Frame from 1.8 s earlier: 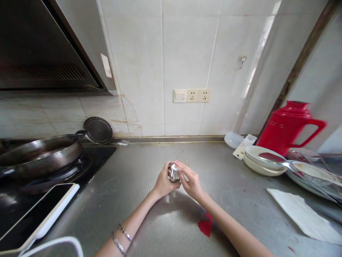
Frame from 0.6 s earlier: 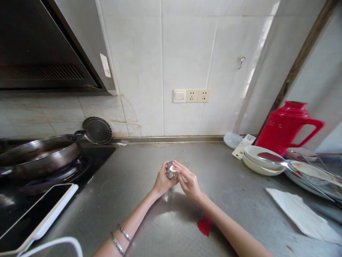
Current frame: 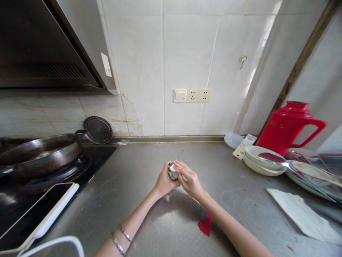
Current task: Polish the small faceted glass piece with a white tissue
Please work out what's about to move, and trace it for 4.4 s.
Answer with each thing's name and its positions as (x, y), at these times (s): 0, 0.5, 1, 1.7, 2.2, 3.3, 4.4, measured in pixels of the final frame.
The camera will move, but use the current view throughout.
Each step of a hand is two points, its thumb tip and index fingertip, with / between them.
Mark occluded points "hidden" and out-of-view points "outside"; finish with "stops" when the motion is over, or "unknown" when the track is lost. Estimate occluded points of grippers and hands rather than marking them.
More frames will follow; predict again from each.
small folded white tissue: (173, 168) (173, 169) (173, 168) (171, 173) (175, 167) (178, 164) (179, 158)
left hand: (181, 182)/(175, 165) (182, 184)/(178, 166) (182, 182)/(176, 165) (182, 181)/(175, 165) (183, 179)/(177, 167) (182, 178)/(176, 167) (183, 185)/(167, 157)
right hand: (178, 174)/(171, 168) (177, 173)/(171, 168) (179, 174)/(172, 167) (176, 179)/(169, 173) (180, 173)/(174, 166) (181, 171)/(176, 166) (180, 165)/(175, 159)

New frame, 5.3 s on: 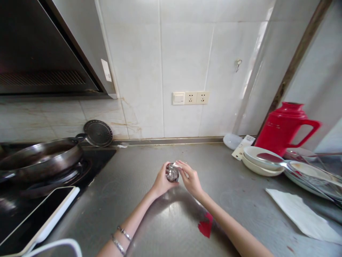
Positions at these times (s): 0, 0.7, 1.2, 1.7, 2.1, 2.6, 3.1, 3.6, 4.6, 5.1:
small folded white tissue: (176, 165) (172, 173) (173, 172) (176, 168) (178, 168) (177, 166) (175, 169) (173, 169) (171, 173) (169, 177)
left hand: (178, 184)/(171, 164) (179, 185)/(175, 167) (180, 187)/(177, 168) (181, 188)/(175, 166) stops
right hand: (179, 170)/(174, 165) (177, 177)/(170, 173) (177, 175)/(170, 170) (180, 170)/(174, 165) (181, 169)/(176, 166) (180, 170)/(174, 166) (180, 171)/(174, 166) (179, 174)/(172, 168) (178, 177)/(170, 172) (175, 181)/(166, 176)

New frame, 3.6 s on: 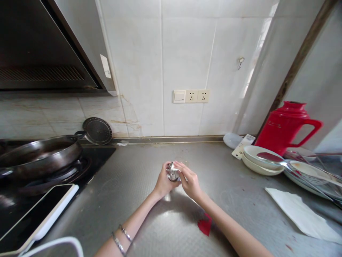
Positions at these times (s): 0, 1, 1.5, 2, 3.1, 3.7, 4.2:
small folded white tissue: (174, 168) (172, 172) (169, 175) (170, 174) (178, 165) (179, 163) (177, 160)
right hand: (179, 172)/(173, 166) (178, 176)/(170, 170) (175, 179)/(167, 175) (177, 179)/(169, 174) (181, 170)/(176, 164) (180, 166)/(175, 168) (175, 171)/(173, 162)

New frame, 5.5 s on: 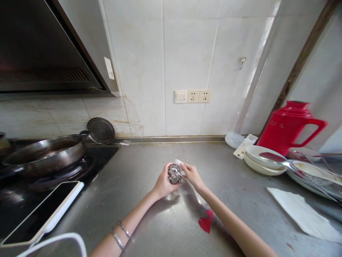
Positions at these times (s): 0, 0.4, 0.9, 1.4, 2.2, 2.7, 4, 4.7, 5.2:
small folded white tissue: (178, 163) (173, 169) (170, 172) (171, 171) (176, 165) (175, 165) (177, 162) (173, 166) (175, 164)
right hand: (180, 163)/(178, 170) (178, 174)/(171, 167) (177, 177)/(169, 170) (177, 177)/(170, 170) (180, 171)/(173, 165) (179, 172)/(173, 165) (180, 169)/(175, 162) (179, 173)/(172, 167) (179, 172)/(174, 164)

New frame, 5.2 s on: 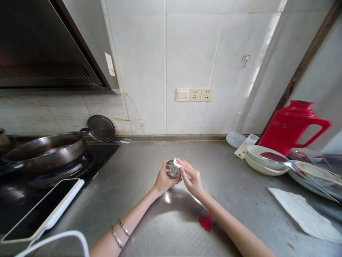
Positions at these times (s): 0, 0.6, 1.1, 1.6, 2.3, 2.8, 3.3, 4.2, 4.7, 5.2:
small folded white tissue: (177, 163) (179, 162) (177, 164) (172, 170) (174, 166) (173, 165) (175, 165) (177, 163) (176, 157) (179, 155)
left hand: (182, 179)/(173, 163) (182, 182)/(173, 163) (183, 182)/(175, 164) (184, 183)/(178, 166) (185, 183)/(177, 165) (182, 178)/(174, 164) (183, 178)/(175, 164) (181, 176)/(173, 164) (179, 172)/(176, 165) (178, 179)/(167, 158)
right hand: (181, 170)/(175, 163) (182, 168)/(177, 161) (181, 170)/(175, 164) (178, 176)/(170, 171) (180, 172)/(173, 165) (179, 173)/(172, 166) (179, 172)/(173, 165) (180, 169)/(175, 163) (175, 182)/(174, 158) (175, 175)/(175, 158)

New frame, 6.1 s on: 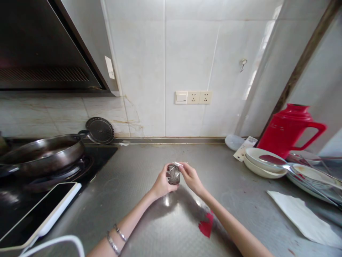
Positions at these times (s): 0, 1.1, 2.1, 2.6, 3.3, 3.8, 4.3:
small folded white tissue: (178, 164) (177, 166) (180, 165) (181, 166) (178, 172) (176, 173) (175, 171)
left hand: (179, 186)/(174, 165) (179, 187)/(175, 168) (180, 185)/(174, 167) (182, 190)/(177, 168) (184, 190)/(179, 169) (185, 190)/(180, 171) (181, 184)/(176, 169)
right hand: (180, 166)/(175, 164) (180, 171)/(175, 165) (182, 168)/(177, 167) (182, 168)/(178, 170) (181, 174)/(174, 172) (182, 177)/(174, 172) (181, 177)/(173, 171)

